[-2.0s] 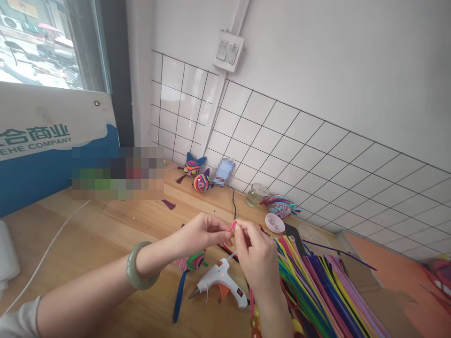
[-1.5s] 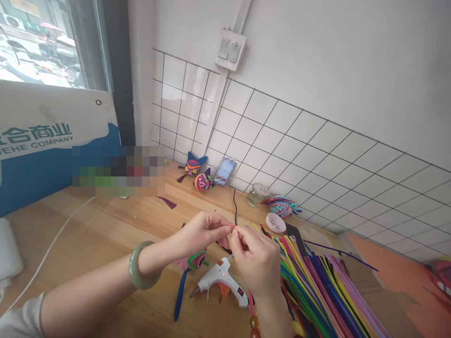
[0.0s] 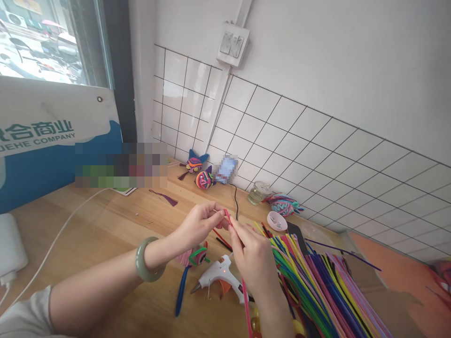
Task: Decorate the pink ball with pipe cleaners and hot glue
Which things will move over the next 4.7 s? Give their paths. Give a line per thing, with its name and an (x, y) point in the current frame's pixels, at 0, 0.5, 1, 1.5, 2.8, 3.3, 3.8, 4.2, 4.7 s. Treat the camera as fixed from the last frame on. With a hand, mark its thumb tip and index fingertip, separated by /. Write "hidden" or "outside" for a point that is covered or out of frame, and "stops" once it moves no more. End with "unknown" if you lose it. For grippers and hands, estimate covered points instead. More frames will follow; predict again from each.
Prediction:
left hand: (230, 212)/(228, 220) (231, 209)/(225, 217) (231, 208)/(225, 216) (226, 204)/(222, 211) (225, 218)/(227, 221) (228, 212)/(228, 214) (233, 213)/(233, 217) (234, 217)/(232, 222) (232, 217)/(230, 224)
right hand: (235, 228)/(226, 217) (234, 229)/(225, 218) (235, 226)/(228, 222) (235, 226)/(229, 223) (236, 217)/(233, 223) (235, 217)/(232, 219) (239, 217)/(238, 221) (238, 218)/(238, 223) (235, 217)/(235, 223)

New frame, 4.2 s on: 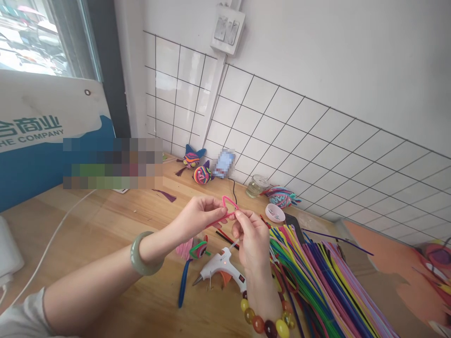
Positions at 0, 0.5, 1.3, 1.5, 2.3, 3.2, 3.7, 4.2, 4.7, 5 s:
pink pipe cleaner: (230, 208) (227, 208) (224, 203) (225, 206) (236, 225) (233, 228) stops
left hand: (233, 210)/(231, 216) (231, 211)/(229, 217) (225, 207)/(221, 213) (226, 209)/(223, 215) (237, 228)/(236, 233) (235, 230)/(231, 233) (233, 229)/(231, 233) (234, 231)/(232, 236) (232, 232)/(229, 237) (231, 232)/(229, 238)
right hand: (237, 211)/(237, 216) (234, 211)/(234, 216) (273, 206)/(268, 224) (266, 209)/(270, 228) (241, 210)/(234, 220) (232, 216)/(229, 222) (233, 220)/(234, 227) stops

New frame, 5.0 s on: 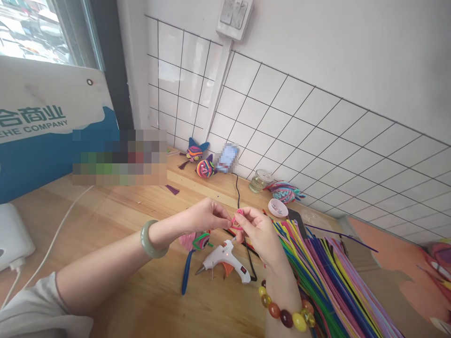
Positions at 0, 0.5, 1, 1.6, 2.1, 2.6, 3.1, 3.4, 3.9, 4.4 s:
pink pipe cleaner: (237, 221) (237, 220) (236, 220) (229, 207) (224, 196) (222, 191) (220, 185) (223, 191) (231, 200) (231, 202)
white hot glue gun: (225, 256) (225, 256) (225, 256) (225, 256) (225, 256) (222, 257) (256, 233) (263, 234) (258, 241) (255, 240)
left hand: (234, 225)/(232, 231) (236, 221)/(233, 230) (234, 221)/(234, 226) (230, 207)/(227, 212) (227, 196)/(220, 201) (226, 190)/(217, 196) (221, 188)/(215, 193) (221, 190)/(219, 196) (224, 200)/(222, 206) (223, 201)/(221, 208)
right hand: (235, 213)/(235, 218) (235, 213)/(233, 218) (233, 213)/(232, 219) (241, 217)/(239, 219) (237, 244)/(247, 254) (229, 269)/(237, 268) (260, 238)/(251, 243) (259, 241)/(252, 256) (248, 250)/(248, 248) (248, 249)/(248, 240)

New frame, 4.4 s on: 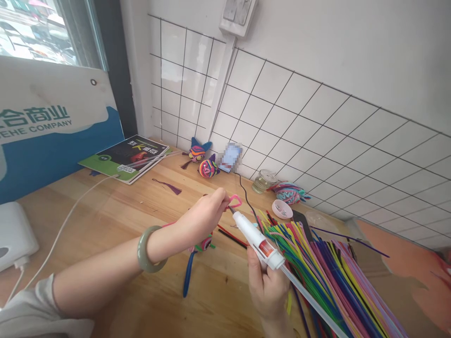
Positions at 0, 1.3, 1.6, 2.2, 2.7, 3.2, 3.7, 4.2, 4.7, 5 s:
pink pipe cleaner: (234, 203) (233, 204) (233, 204) (233, 204) (230, 199) (241, 224) (249, 241) stops
white hot glue gun: (259, 243) (255, 242) (256, 242) (257, 243) (254, 256) (236, 265) stops
left hand: (225, 202)/(224, 209) (222, 206)/(226, 209) (222, 206)/(226, 209) (223, 205)/(227, 209) (221, 198)/(222, 205) (234, 220)/(231, 228) (243, 244)/(244, 247) (236, 246)/(237, 249) stops
right hand: (251, 252)/(252, 243) (248, 252)/(251, 242) (248, 253)/(252, 242) (249, 252)/(252, 242) (259, 251)/(251, 261) (247, 244)/(249, 238) (249, 239)/(246, 243) (250, 238)/(247, 245) stops

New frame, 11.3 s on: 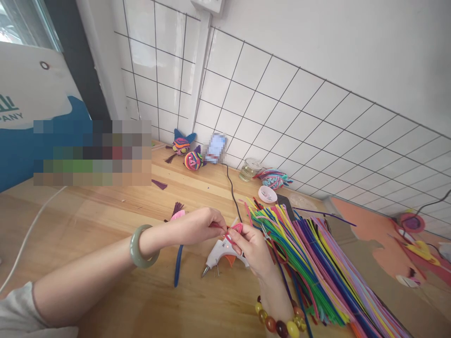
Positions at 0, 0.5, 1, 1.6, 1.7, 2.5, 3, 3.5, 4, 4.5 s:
pink pipe cleaner: (234, 231) (234, 232) (234, 232) (233, 232) (233, 232) (233, 233) (233, 220) stops
left hand: (224, 233)/(226, 237) (224, 233)/(226, 238) (224, 233)/(225, 236) (223, 232)/(226, 230) (223, 231)/(225, 229) (223, 233)/(227, 230) (228, 222)/(227, 223) (234, 226)/(234, 234) (234, 225)/(234, 235) (233, 222)/(233, 233)

